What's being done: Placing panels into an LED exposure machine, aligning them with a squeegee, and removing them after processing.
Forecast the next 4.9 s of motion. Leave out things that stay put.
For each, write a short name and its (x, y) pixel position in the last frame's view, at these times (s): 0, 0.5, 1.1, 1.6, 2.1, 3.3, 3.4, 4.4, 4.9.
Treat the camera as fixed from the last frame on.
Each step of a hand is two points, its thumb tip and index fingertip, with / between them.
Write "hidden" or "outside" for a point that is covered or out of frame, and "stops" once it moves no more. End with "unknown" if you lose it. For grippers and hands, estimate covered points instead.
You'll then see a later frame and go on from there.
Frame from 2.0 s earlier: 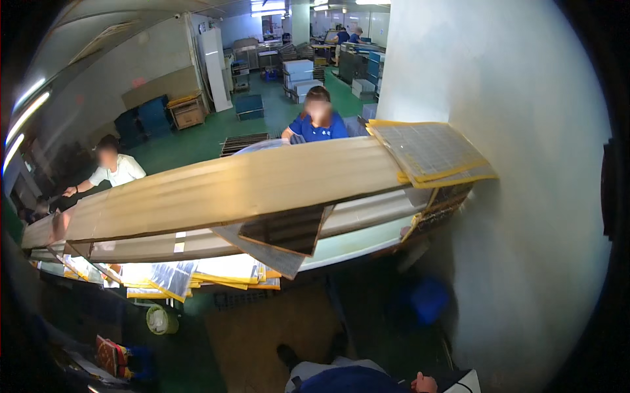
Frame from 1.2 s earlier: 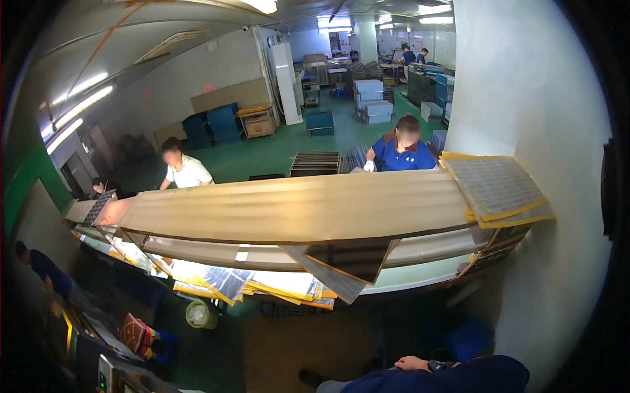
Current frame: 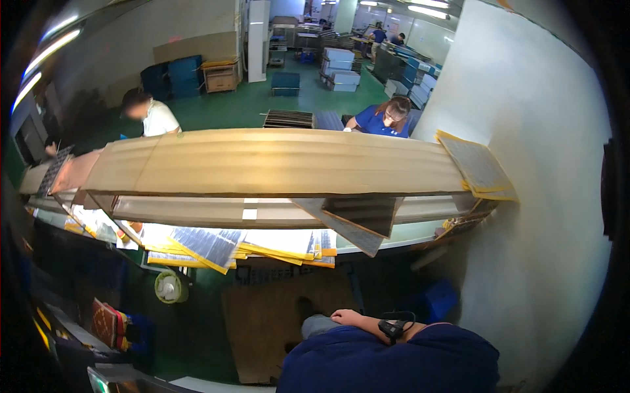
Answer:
left hand: (262, 351)/(267, 348) outside (309, 377)/(308, 372) outside outside (267, 381)/(270, 378) (269, 380)/(272, 377) (274, 350)/(272, 340) outside/(299, 392)
right hand: (331, 319)/(331, 317) (235, 327)/(239, 324) unknown

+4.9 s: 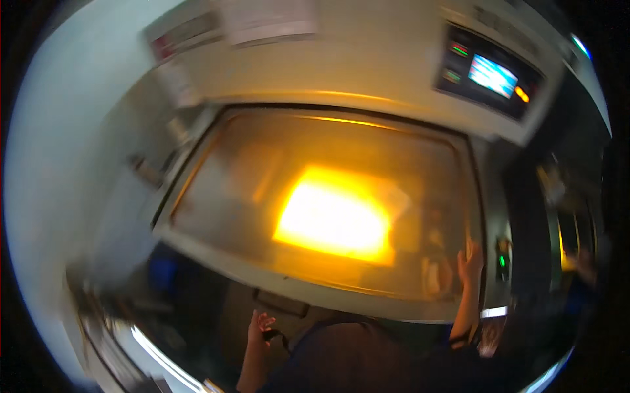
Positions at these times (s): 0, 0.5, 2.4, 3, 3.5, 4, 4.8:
upper exposure frame lid with black handle: (330, 206) (330, 206) (325, 196) (271, 163) (279, 152) (339, 147) hidden
left hand: (259, 312)/(271, 318) (269, 302)/(278, 306) (208, 335)/(212, 334) (213, 340)/(219, 344) (251, 327)/(258, 331) (238, 297)/(237, 301) (195, 267)/(198, 264)
right hand: (462, 253)/(472, 239) (494, 261)/(507, 262) (284, 299)/(286, 283) (285, 263)/(288, 246) (293, 223)/(298, 207) (347, 172)/(351, 162) (293, 271)/(308, 278)

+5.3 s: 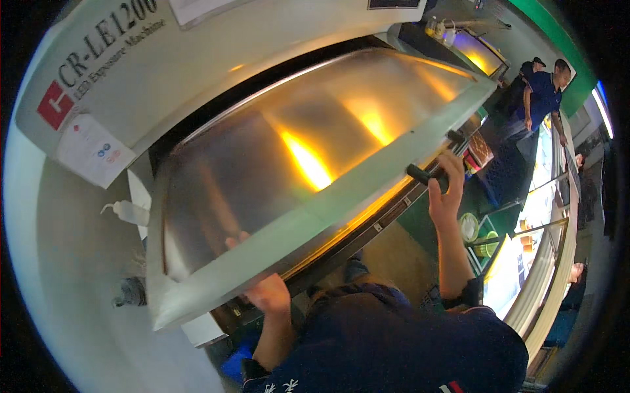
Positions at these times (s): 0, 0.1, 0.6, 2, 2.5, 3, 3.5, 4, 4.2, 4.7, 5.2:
lower exposure frame lid with black handle: (310, 172) (310, 166) (456, 24) (420, 73) stops
dark copper-edged panel: hidden hidden hidden (457, 216) (531, 262) (535, 270) stops
dark copper-edged panel: (252, 155) (252, 155) (252, 155) (254, 189) (286, 183) (411, 205) (473, 341) (468, 365) (465, 371) (455, 386) hidden
light gray patterned panel: hidden hidden hidden outside outside outside outside outside outside (393, 193) (301, 183)
left hand: (257, 296)/(230, 252) (237, 302)/(214, 245) (156, 307)/(122, 252) (248, 263)/(243, 253) (290, 237)/(274, 231) (349, 253)/(350, 238) (430, 301)/(441, 288) outside (463, 352)/(465, 349) (336, 257)/(338, 248) (343, 242)/(337, 231)
right hand: (425, 184)/(441, 165) (425, 170)/(444, 152) (366, 163)/(377, 157) (463, 263)/(456, 263) (508, 280)/(502, 280) (448, 277)/(435, 272) (433, 366)/(430, 360) (427, 377)/(424, 371) (425, 374)/(423, 368) (400, 318)/(396, 314) (400, 216)/(396, 212)

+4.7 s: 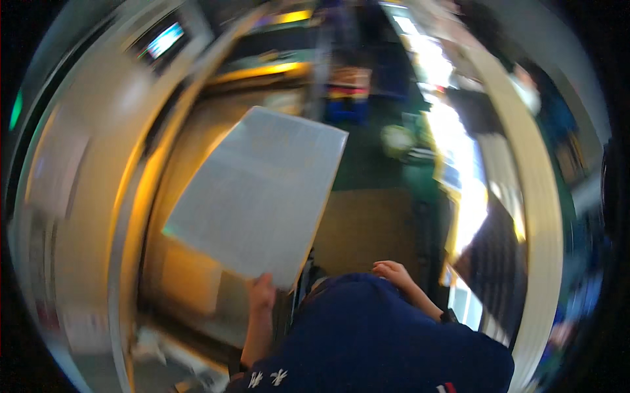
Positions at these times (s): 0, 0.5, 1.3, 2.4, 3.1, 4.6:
lower exposure frame lid with black handle: (143, 187) (143, 187) (200, 228) (233, 208) (238, 219) (238, 219)
light gray patterned panel: (260, 195) (211, 245) (214, 265) (198, 250) stops
left hand: (268, 273)/(265, 265) (273, 255)/(265, 251) (257, 262)/(243, 262) (269, 267)/(237, 262) (279, 261)/(238, 272) (288, 288)/(263, 274)
right hand: (379, 265)/(376, 264) (279, 205)/(277, 203) (241, 162)/(234, 156) (328, 194)/(329, 193) (309, 188)/(304, 183) (285, 206)/(273, 211)

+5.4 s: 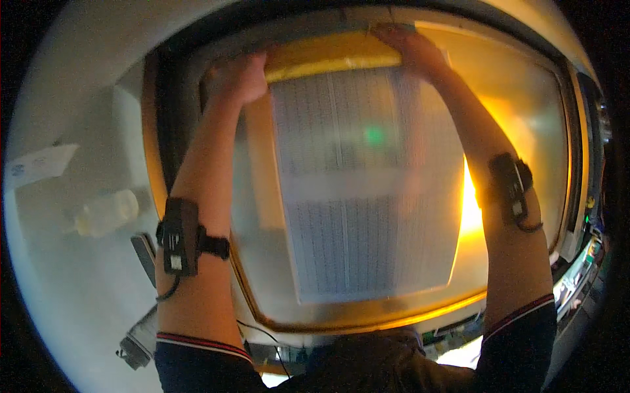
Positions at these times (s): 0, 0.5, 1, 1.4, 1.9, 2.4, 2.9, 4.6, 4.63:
yellow tape-wrapped squeegee: (330, 54) (357, 243) (400, 312) (417, 193) (399, 50) (426, 296) (462, 259) (452, 114) (461, 131)
left hand: (244, 80)/(257, 54) (296, 269)/(310, 239) (339, 328)/(357, 305) (351, 219)/(367, 186) (339, 62)/(355, 33) (373, 321)/(390, 289) (422, 312)/(435, 284) (395, 141)/(399, 115) (398, 156)/(405, 131)
right hand: (389, 57)/(365, 31) (419, 245)/(406, 226) (439, 309)/(433, 295) (469, 191)/(456, 172) (457, 58)/(439, 39) (462, 287)/(459, 273) (558, 211)/(568, 205) (470, 306)/(485, 289) (471, 305)/(486, 287)

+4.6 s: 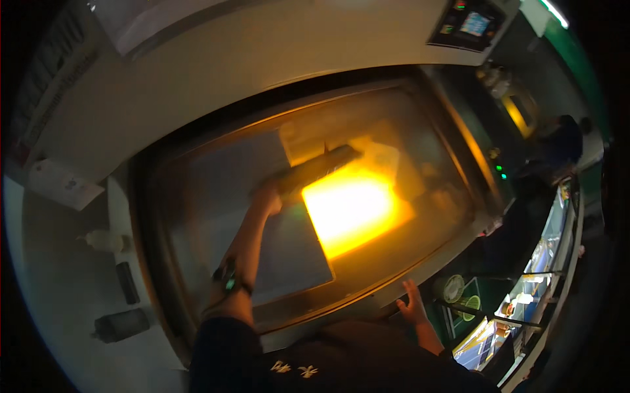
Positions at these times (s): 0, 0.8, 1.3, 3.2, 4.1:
yellow tape-wrapped squeegee: (307, 172) (327, 253) (312, 282) hidden hidden
left hand: (266, 202)/(268, 186) (298, 302)/(295, 278) (287, 304)/(285, 283) (362, 317)/(365, 314) (368, 303)/(374, 293)
right hand: (397, 299)/(405, 280) (393, 283)/(391, 266) (345, 282)/(342, 257) (354, 350)/(371, 336) outside/(332, 386)

